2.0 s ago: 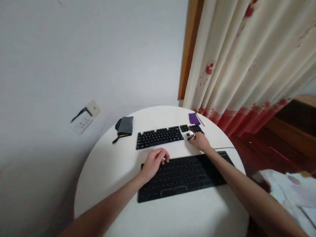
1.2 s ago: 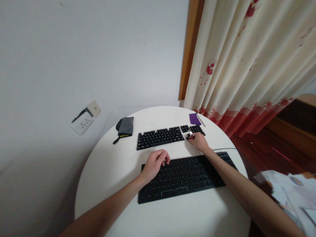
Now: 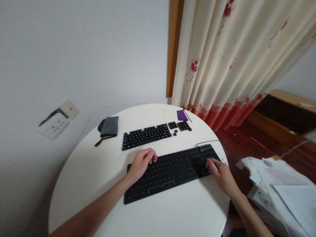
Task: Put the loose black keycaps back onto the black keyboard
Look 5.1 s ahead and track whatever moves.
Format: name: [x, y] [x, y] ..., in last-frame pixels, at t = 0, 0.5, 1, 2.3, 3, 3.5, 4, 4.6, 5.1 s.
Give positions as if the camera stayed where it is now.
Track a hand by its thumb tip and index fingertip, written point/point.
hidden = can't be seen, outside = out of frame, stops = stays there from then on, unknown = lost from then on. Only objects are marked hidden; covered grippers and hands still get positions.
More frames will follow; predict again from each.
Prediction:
wire keycap puller with black handle: [213, 165] [211, 166] [215, 166] [171, 160] [167, 157] [182, 138] [182, 133] [181, 132] [194, 130]
small black keycap: hidden hidden hidden [159, 162] [159, 155] [177, 140] [179, 136] [177, 134] [177, 134]
left hand: [155, 150]/[156, 159] [155, 151]/[156, 160] [155, 151]/[156, 160] [161, 160]/[164, 161] [159, 158]/[159, 153] [153, 150]/[156, 152] [153, 150]/[157, 156] stops
right hand: [207, 160]/[208, 170] [205, 163]/[204, 168] [209, 160]/[208, 169] [164, 157]/[163, 166] [166, 156]/[161, 156] [178, 143]/[178, 140] [181, 138]/[182, 138] [179, 136]/[180, 136] [191, 127]/[188, 133]

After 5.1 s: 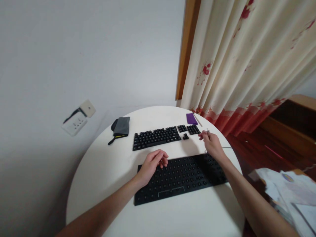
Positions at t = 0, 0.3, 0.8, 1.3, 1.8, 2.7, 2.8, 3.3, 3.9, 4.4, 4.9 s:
wire keycap puller with black handle: [205, 135] [236, 162] [234, 173] [232, 173] [233, 174] [183, 159] [184, 159] [184, 159] [177, 162] [177, 164] [194, 138]
small black keycap: hidden hidden hidden hidden hidden [172, 162] [172, 162] [171, 161] [170, 159] [170, 162] [193, 142]
left hand: [164, 152]/[168, 159] [166, 152]/[168, 159] [166, 152]/[168, 159] [166, 152]/[168, 159] [167, 154]/[169, 159] [172, 162]/[174, 160] [172, 163]/[174, 159] [172, 162]/[172, 160] [170, 161]/[167, 159] [172, 167]/[167, 164] [165, 152]/[169, 164]
right hand: [203, 131]/[199, 137] [242, 151]/[229, 159] [227, 166]/[227, 176] [225, 167]/[225, 177] [230, 163]/[227, 174] [178, 155]/[177, 165] [178, 154]/[177, 164] [180, 152]/[177, 161] [175, 163]/[170, 161] [172, 166]/[169, 163] [195, 143]/[195, 142]

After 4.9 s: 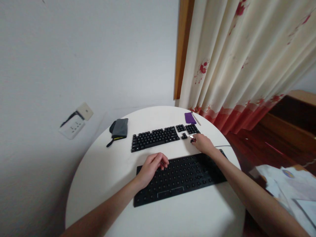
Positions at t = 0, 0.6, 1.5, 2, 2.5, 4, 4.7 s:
wire keycap puller with black handle: [193, 138] [193, 135] [203, 131] [245, 163] [243, 167] [239, 172] [238, 174]
right hand: [194, 142]/[193, 142] [192, 139]/[194, 140] [198, 129]/[198, 134] [246, 153]/[240, 164] [238, 159]/[235, 169] [233, 165]/[230, 175] [235, 164]/[232, 175]

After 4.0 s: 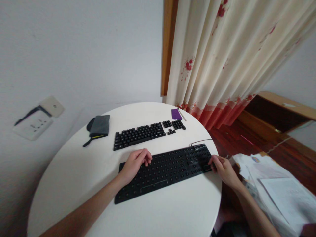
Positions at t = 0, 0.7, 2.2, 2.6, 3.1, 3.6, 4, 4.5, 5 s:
wire keycap puller with black handle: [217, 162] [216, 164] [185, 155] [163, 156] [169, 152] [164, 152] [163, 161] [182, 130] [181, 130]
wide black keycap: hidden hidden [171, 161] [155, 161] [157, 158] [152, 156] [155, 157] [179, 131] [178, 131]
left hand: [149, 150]/[151, 159] [148, 151]/[151, 160] [155, 163]/[160, 152] [155, 162]/[159, 156] [154, 156]/[159, 157] [149, 155]/[152, 154] [151, 156]/[154, 154] [144, 149]/[149, 157] [143, 149]/[147, 157]
right hand: [212, 156]/[210, 166] [214, 155]/[211, 165] [180, 148]/[179, 158] [156, 153]/[157, 161] [166, 146]/[164, 156] [166, 149]/[161, 153] [160, 158]/[157, 155] [181, 133]/[181, 132] [180, 133]/[180, 130]

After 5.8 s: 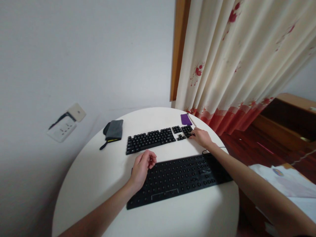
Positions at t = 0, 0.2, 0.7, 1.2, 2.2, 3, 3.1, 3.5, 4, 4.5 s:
wire keycap puller with black handle: [192, 134] [192, 134] [232, 139] [240, 174] [241, 171] [181, 170] [181, 171] [183, 170] [180, 176] [178, 168]
left hand: [150, 150]/[155, 158] [150, 150]/[155, 158] [151, 151]/[155, 159] [154, 152]/[157, 159] [156, 154]/[159, 159] [169, 170]/[168, 169] [170, 171]/[168, 170] [172, 178]/[171, 170] [172, 182]/[170, 173] [170, 171]/[169, 167]
right hand: [190, 137]/[192, 136] [190, 137]/[191, 136] [237, 131]/[223, 137] [240, 164]/[236, 174] [239, 160]/[235, 170] [175, 165]/[173, 175] [175, 165]/[173, 176] [177, 164]/[174, 174] [174, 171]/[172, 179] [179, 165]/[174, 169]

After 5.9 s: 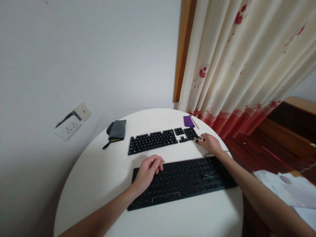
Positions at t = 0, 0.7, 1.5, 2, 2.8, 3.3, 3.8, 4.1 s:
wire keycap puller with black handle: [202, 139] [201, 138] [201, 136] [204, 134] [212, 131] [203, 122] [199, 121] [198, 122]
right hand: [199, 142]/[200, 140] [198, 141]/[201, 141] [197, 139]/[201, 140] [203, 137]/[201, 137] [212, 135]/[208, 134] [203, 124]/[205, 124] [199, 123]/[201, 123] [199, 124]/[199, 125]

